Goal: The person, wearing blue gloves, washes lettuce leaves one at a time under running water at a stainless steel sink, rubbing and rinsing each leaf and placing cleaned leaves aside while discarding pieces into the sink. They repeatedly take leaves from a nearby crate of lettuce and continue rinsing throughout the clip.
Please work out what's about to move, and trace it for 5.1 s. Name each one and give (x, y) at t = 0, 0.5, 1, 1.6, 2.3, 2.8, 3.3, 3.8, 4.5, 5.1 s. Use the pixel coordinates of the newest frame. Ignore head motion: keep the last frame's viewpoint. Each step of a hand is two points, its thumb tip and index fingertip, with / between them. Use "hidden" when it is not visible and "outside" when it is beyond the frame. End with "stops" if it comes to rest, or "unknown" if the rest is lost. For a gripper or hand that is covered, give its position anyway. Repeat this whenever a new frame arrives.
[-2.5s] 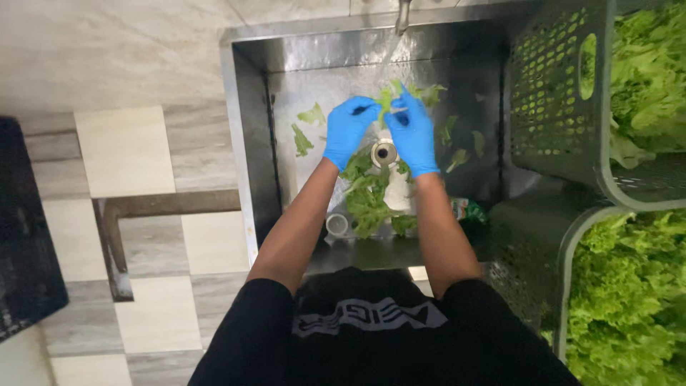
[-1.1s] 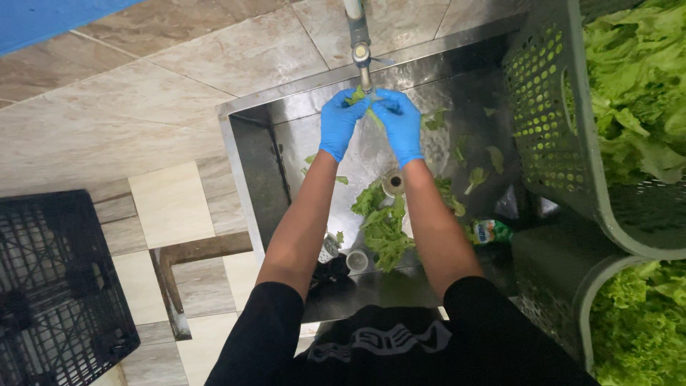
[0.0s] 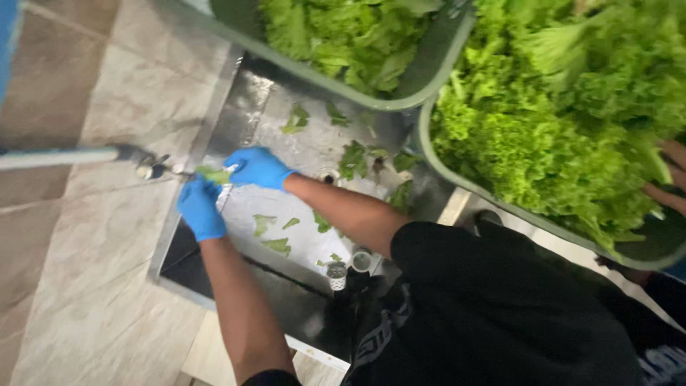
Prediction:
small lettuce leaf: (214, 174) (246, 179) hidden hidden hidden hidden hidden hidden hidden hidden
broad frilly lettuce leaf: hidden hidden hidden hidden hidden (308, 249) (314, 260) (322, 245) (242, 209) (225, 170)
lettuce bunch with pale stem: (356, 234) (356, 234) (356, 234) (357, 235) (359, 231) (352, 210) (356, 164) (361, 167) stops
left hand: (196, 172)/(204, 174) (271, 248)/(278, 235) (332, 344)/(337, 333) (356, 356)/(359, 343) (324, 239)/(334, 216) (311, 255)/(300, 243) (304, 275)/(292, 259) (307, 261)/(308, 238) (220, 209)/(222, 201) (214, 172)/(209, 166)
right hand: (222, 177)/(216, 160) (273, 162)/(275, 159) (348, 177)/(352, 175) (366, 240)/(362, 223) (369, 229)/(361, 224) (378, 219)/(360, 204) (369, 196)/(359, 171) (344, 218)/(335, 217) (241, 185)/(227, 188) (231, 165)/(233, 168)

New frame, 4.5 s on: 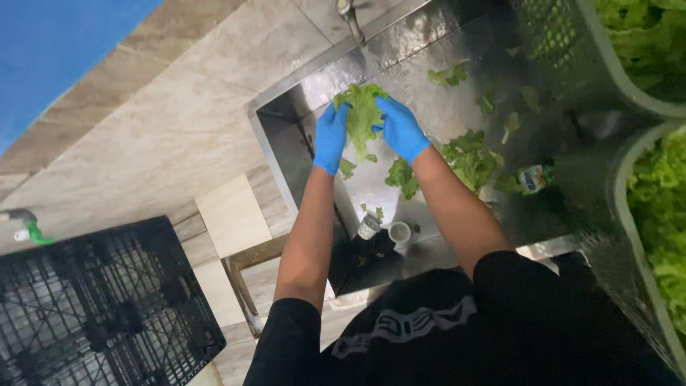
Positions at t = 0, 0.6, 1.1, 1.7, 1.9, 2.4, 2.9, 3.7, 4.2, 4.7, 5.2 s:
broad frilly lettuce leaf: (361, 113) (372, 69) (385, 72) (363, 74) (372, 76) (380, 78) (356, 74) (366, 77) (377, 51) (351, 56) (417, 179)
left hand: (346, 98)/(350, 93) (363, 64)/(361, 56) (377, 56)/(376, 52) (361, 66)/(356, 63) (361, 57)/(361, 68) (367, 53)/(369, 66) (353, 73)/(352, 62) (363, 74)/(356, 62) (376, 53)/(371, 39) (353, 61)/(346, 45) (398, 221)/(396, 203)
right hand: (379, 91)/(364, 85) (378, 70)/(374, 75) (397, 73)/(378, 79) (372, 55)/(366, 50) (392, 53)/(376, 51) (403, 54)/(386, 57) (368, 59)/(369, 40) (388, 45)/(384, 31) (400, 53)/(388, 55) (361, 83)/(359, 71) (412, 180)/(413, 176)

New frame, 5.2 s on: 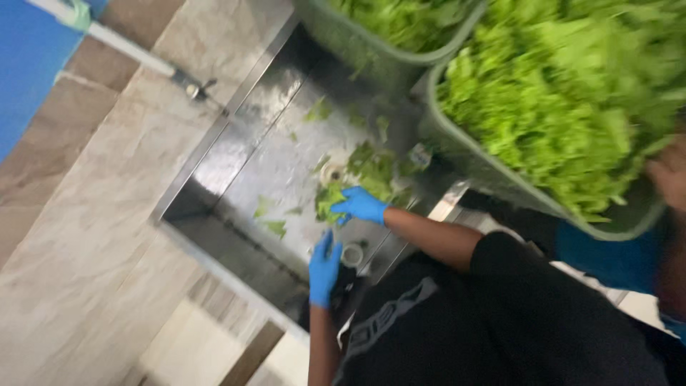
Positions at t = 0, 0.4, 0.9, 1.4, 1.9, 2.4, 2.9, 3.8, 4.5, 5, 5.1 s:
lettuce bunch with pale stem: (373, 172) (373, 172) (373, 172) (373, 172) (373, 172) (373, 172) (379, 177) (362, 181) (363, 185) (347, 195) (339, 210)
left hand: (338, 245)/(328, 231) (315, 277)/(313, 266) (295, 263)/(296, 261) (345, 237)/(347, 247) (205, 294)/(223, 308) (267, 363)/(284, 376) (295, 365)/(303, 363) (322, 285)/(328, 281) (317, 305)/(323, 298) (335, 224)/(348, 211) (319, 225)/(335, 208)

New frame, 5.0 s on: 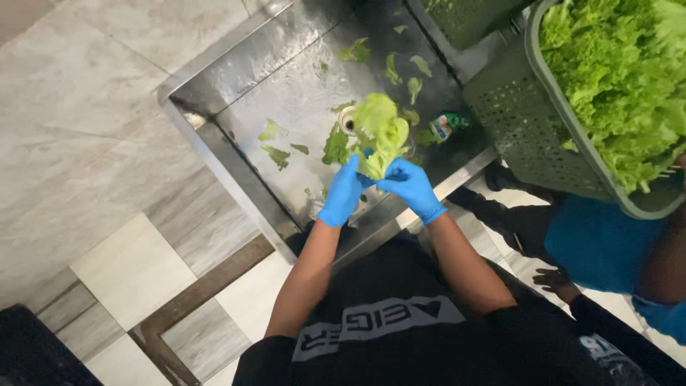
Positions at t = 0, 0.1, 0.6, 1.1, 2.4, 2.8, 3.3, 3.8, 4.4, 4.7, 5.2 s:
lettuce bunch with pale stem: (379, 131) (369, 142) (356, 147) (363, 155) (363, 195) (375, 175) (431, 163) (451, 149) (421, 177) (423, 170) (421, 162)
frilly lettuce leaf: hidden hidden hidden hidden hidden hidden hidden (368, 130) (312, 123) (303, 55) (287, 32)
left hand: (356, 158)/(370, 151) (343, 153)/(361, 143) (332, 161)/(333, 147) (337, 174)/(336, 158) (346, 169)/(354, 154) (370, 143)/(377, 132) (395, 99)/(407, 97) (316, 107)/(341, 89) (290, 74)/(301, 87) (302, 33)/(300, 23) (302, 65)/(298, 40)
right hand: (382, 184)/(386, 178) (379, 188)/(386, 180) (375, 183)/(377, 167) (391, 172)/(394, 156) (395, 203)/(392, 197) (392, 174)/(386, 170) (436, 146)/(429, 139) (492, 153)/(488, 144) (449, 173)/(445, 168) (447, 170)/(446, 164) (446, 164)/(443, 159)

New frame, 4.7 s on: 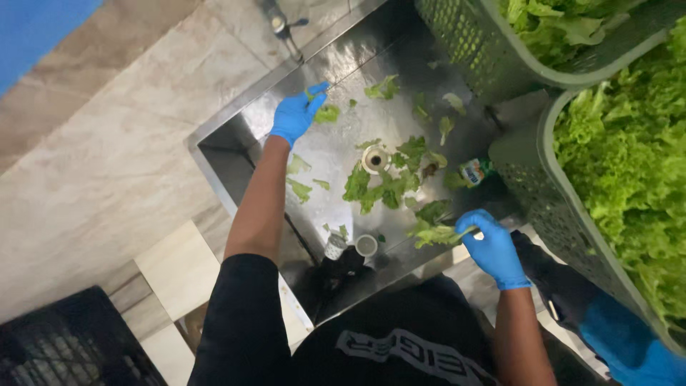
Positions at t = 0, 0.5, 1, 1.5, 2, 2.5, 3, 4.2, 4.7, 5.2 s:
lettuce bunch with pale stem: (436, 234) (437, 224) (437, 225) (435, 228) (432, 227) (434, 231) (427, 229) (430, 232) (429, 234) (427, 223)
frilly lettuce leaf: (324, 110) (313, 85) (311, 89) (314, 88) (323, 85) (333, 82) (316, 93) (319, 96) (383, 92) hidden
left hand: (323, 91)/(323, 80) (326, 115)/(323, 93) (309, 111)/(311, 94) (294, 82)/(293, 71) (310, 63)/(315, 51) (302, 52)/(322, 47) (303, 66)/(312, 63) (306, 91)/(322, 87) (365, 70)/(382, 66) (444, 123)/(446, 90)
right hand: (464, 235)/(463, 230) (466, 226)/(462, 221) (465, 227)/(462, 223) (463, 229)/(459, 225) (457, 228)/(453, 224) (459, 233)/(457, 227) (452, 230)/(450, 227) (454, 233)/(450, 229) (451, 236)/(448, 232) (452, 225)/(450, 220)

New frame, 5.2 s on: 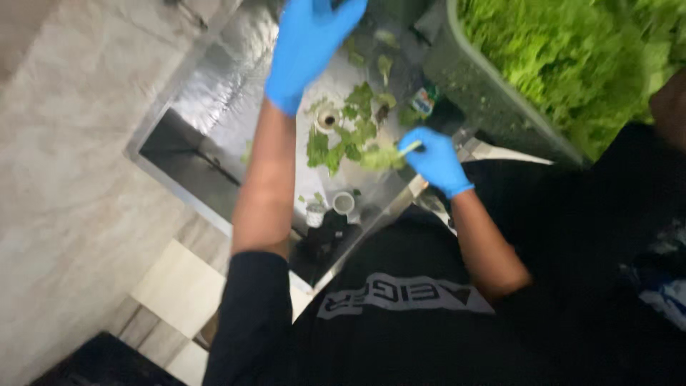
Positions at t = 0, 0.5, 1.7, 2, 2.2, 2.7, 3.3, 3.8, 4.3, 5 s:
lettuce bunch with pale stem: (382, 158) (354, 181) (349, 139) (380, 135) (380, 156) (373, 160) (376, 163) (372, 165) (364, 164) (328, 152)
small pale lettuce leaf: hidden (368, 220) (344, 210) (298, 165) (268, 108) (244, 55) (232, 49) (258, 62) hidden hidden
left hand: (357, 45)/(348, 9) (345, 199)/(342, 175) (339, 206)/(321, 181) (293, 163)/(290, 148) (262, 98)/(262, 88) (228, 40)/(231, 34) (219, 29)/(220, 23) (262, 46)/(260, 38) outside (317, 164)/(312, 147)
right hand: (406, 152)/(402, 148) (372, 159)/(363, 149) (378, 124)/(379, 113) (395, 125)/(396, 119) (392, 145)/(392, 138) (380, 153)/(384, 150) (380, 155)/(385, 149) (375, 155)/(380, 149) (367, 154)/(372, 148) (359, 187)/(358, 166)

